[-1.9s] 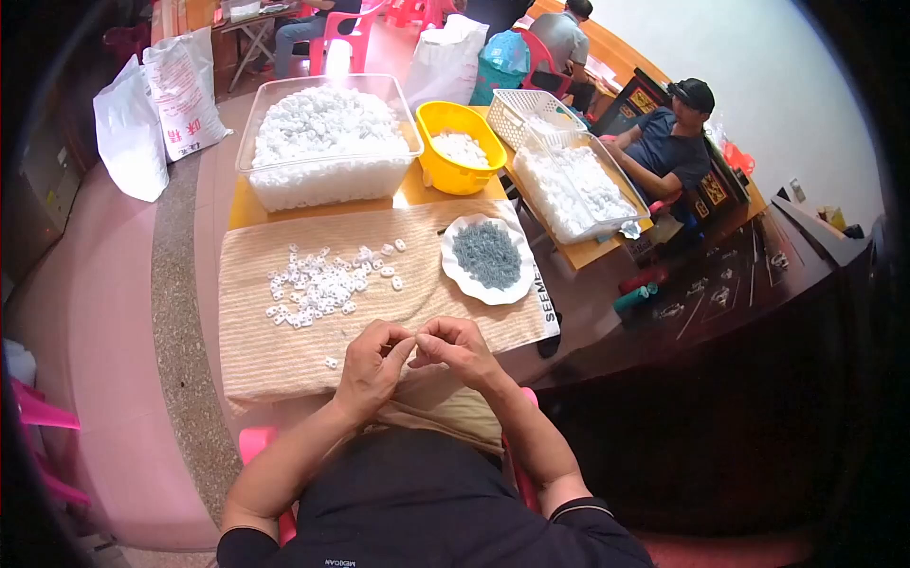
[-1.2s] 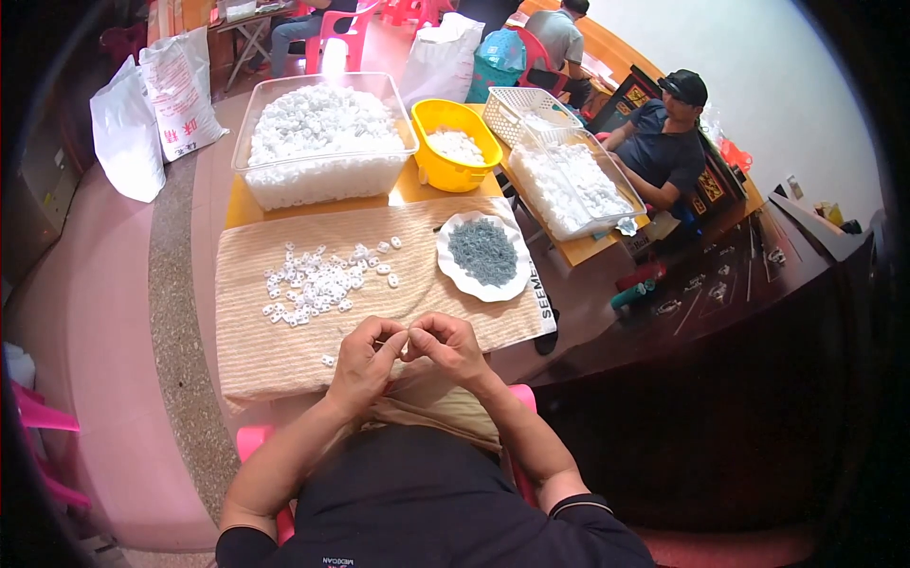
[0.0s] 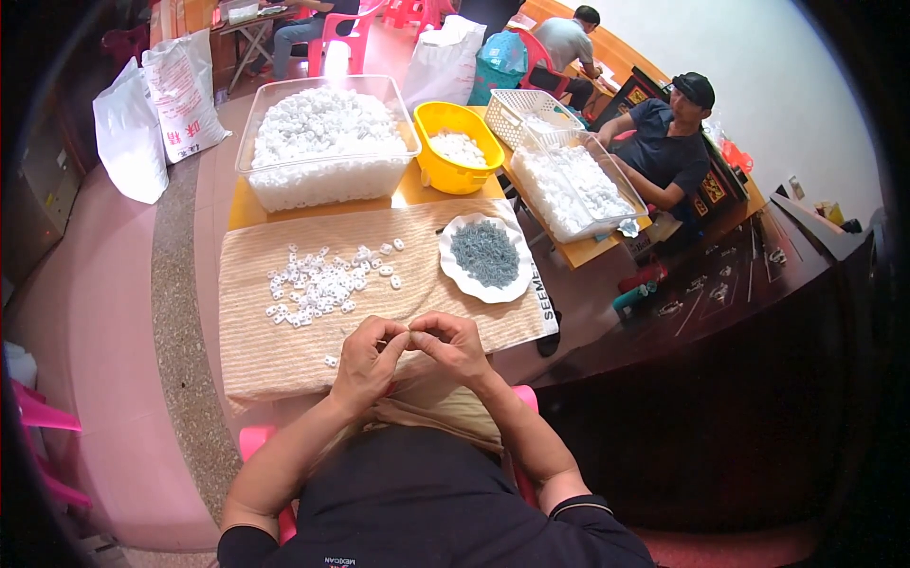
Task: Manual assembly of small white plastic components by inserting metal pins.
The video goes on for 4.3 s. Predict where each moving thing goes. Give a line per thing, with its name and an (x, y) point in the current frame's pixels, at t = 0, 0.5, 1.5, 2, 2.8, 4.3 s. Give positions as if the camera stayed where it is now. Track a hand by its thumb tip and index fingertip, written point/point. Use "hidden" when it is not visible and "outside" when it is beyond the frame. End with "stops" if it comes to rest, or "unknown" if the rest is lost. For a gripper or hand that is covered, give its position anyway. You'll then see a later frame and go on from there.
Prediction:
right hand: (414, 335)/(410, 330) (416, 336)/(414, 329) (439, 314)/(431, 309) (484, 264)/(487, 263) (411, 333)/(405, 329) (414, 332)/(412, 332)

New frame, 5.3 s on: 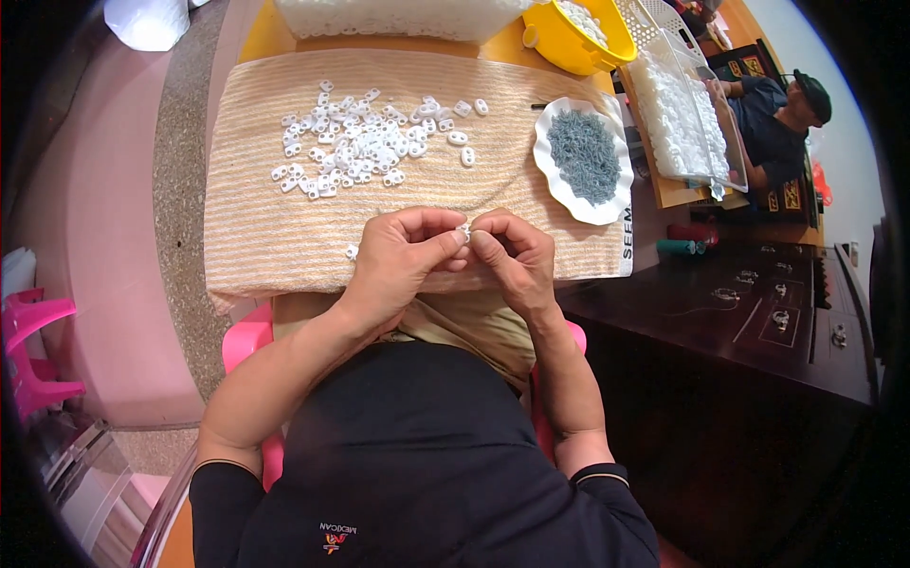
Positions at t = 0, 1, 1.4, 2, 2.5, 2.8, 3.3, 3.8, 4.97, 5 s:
small white plastic base piece: (465, 231) (464, 237) (465, 229) (468, 232) (465, 232) (464, 231) (455, 215) (451, 208) stops
left hand: (460, 234)/(462, 224) (464, 237)/(467, 229) (461, 233)/(466, 225) (461, 233)/(464, 225) (460, 234)/(463, 226) (459, 232)/(463, 224) (446, 216)/(451, 209) (441, 209)/(446, 202) stops
right hand: (475, 236)/(472, 239) (475, 234)/(469, 243) (479, 230)/(469, 235) (483, 233)/(472, 228) (476, 231)/(468, 234) (473, 227)/(465, 229) (489, 176)/(490, 169) (468, 163)/(469, 155) (480, 184)/(477, 178) (480, 183)/(478, 179)

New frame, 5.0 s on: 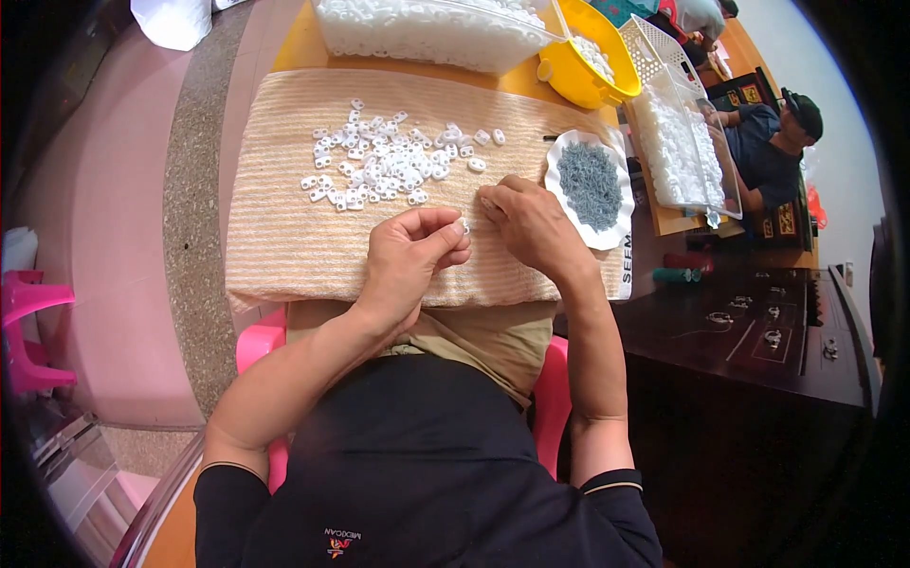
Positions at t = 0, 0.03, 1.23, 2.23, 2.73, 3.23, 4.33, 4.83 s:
small white plastic base piece: (464, 226) (464, 226) (467, 232) (470, 234) (469, 237) (474, 241) (491, 239) (487, 239)
left hand: (457, 225)/(459, 218) (458, 225)/(460, 219) (462, 231)/(466, 227) (463, 233)/(466, 229) (467, 235)/(470, 230) (470, 237)/(473, 234) (484, 238)/(479, 241) (483, 245)/(479, 247)
right hand: (494, 208)/(492, 203) (494, 207)/(492, 203) (485, 240)/(474, 218) (488, 243)/(478, 219) (484, 246)/(473, 223) (485, 250)/(473, 227) (488, 249)/(481, 234) (487, 255)/(481, 236)

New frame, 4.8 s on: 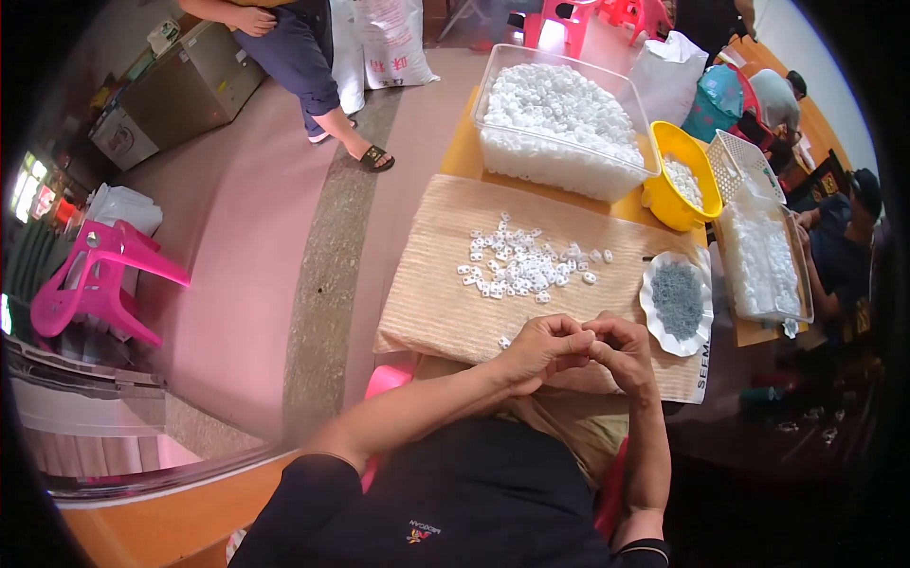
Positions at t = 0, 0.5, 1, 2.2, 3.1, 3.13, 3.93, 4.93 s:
left hand: (586, 340)/(582, 342) (583, 335)/(578, 336) (583, 336)/(578, 338) (576, 321)/(576, 327) (579, 325)/(577, 331) (579, 326)/(577, 332) (581, 328)/(578, 335) (567, 314)/(571, 317)
right hand: (587, 347)/(585, 333) (584, 347)/(582, 327) (580, 351)/(578, 332) (579, 341)/(581, 323) (623, 279)/(626, 269) (619, 281)/(623, 271) (587, 271)/(590, 267) (576, 328)/(580, 317)

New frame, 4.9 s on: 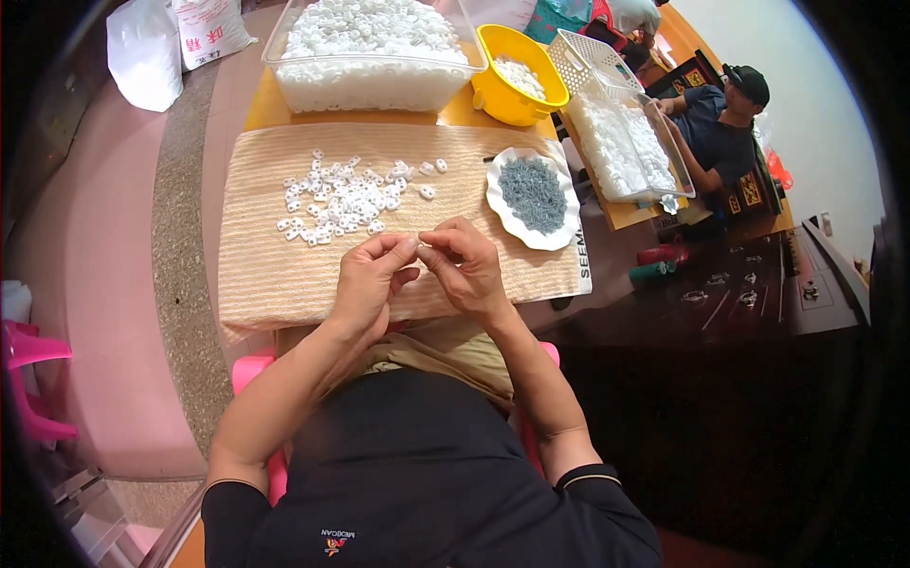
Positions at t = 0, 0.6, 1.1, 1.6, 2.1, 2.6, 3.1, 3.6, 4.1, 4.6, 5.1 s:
small white plastic base piece: (418, 244) (424, 251) (430, 256) (431, 259) (432, 262) (432, 263) (433, 264) (435, 264) (453, 273) hidden hidden
left hand: (407, 239)/(414, 241) (414, 244)/(418, 248) (420, 251)/(422, 253) (422, 254)/(423, 255) (423, 256)/(423, 260) (423, 257)/(423, 259) (422, 259)/(423, 262) (426, 260)/(426, 258) (446, 275)/(452, 270) (441, 265)/(448, 270) (440, 264)/(446, 270)
right hand: (422, 251)/(423, 238) (510, 232)/(516, 221) (522, 247)/(538, 229) (522, 247)/(533, 230) (518, 243)/(529, 230) (510, 233)/(518, 231) (511, 235)/(514, 231) (526, 228)/(528, 224) (465, 264)/(462, 264) (452, 262)/(446, 262) (451, 268)/(445, 264)

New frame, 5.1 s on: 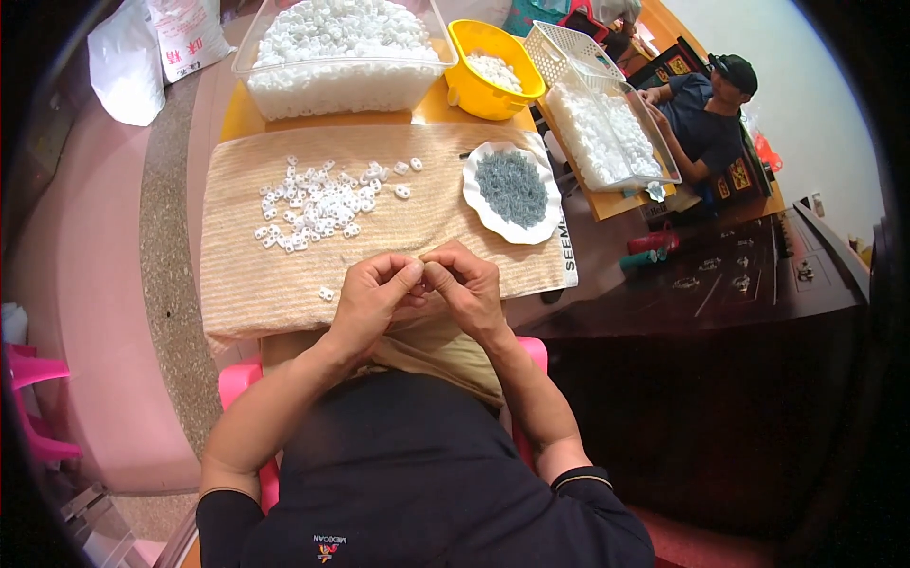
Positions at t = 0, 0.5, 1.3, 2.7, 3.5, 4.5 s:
right hand: (427, 269)/(422, 265) (423, 271)/(418, 264) (426, 265)/(422, 275) (427, 263)/(422, 271) (426, 270)/(420, 271) (499, 219)/(501, 220)

